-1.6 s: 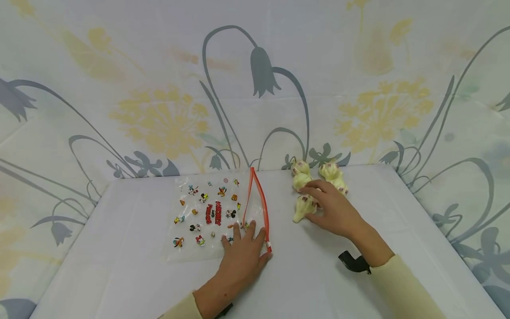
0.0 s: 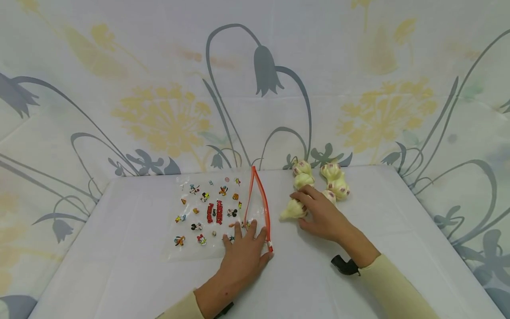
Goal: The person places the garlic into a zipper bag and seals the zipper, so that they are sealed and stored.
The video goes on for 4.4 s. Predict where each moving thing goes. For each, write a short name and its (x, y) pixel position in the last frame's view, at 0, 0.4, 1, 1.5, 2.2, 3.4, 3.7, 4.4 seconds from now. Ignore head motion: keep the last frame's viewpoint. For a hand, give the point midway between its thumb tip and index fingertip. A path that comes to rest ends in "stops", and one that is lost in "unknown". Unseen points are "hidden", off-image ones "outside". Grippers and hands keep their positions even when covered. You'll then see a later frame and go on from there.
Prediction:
garlic bulb: (295, 209) (286, 205) (273, 200) (260, 200) (244, 200) (236, 195) stops
right hand: (297, 206) (288, 204) (274, 199) (261, 199) (250, 201) (260, 205) (268, 204) (300, 193)

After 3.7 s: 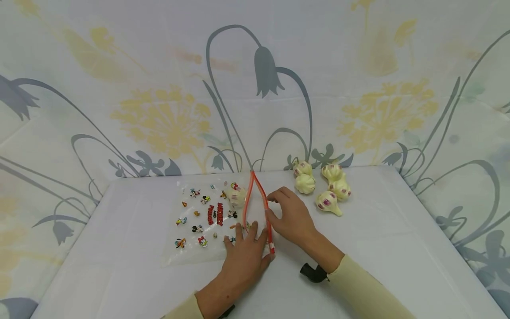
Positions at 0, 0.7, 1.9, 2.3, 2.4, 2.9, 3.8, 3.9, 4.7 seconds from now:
garlic bulb: (328, 202) hidden (322, 201) (322, 201) (322, 200) (313, 199) (289, 198) (288, 198) (264, 194)
right hand: (269, 205) (301, 194) (323, 200) (323, 199) (323, 199) (314, 198) (289, 195) (287, 195) (264, 193)

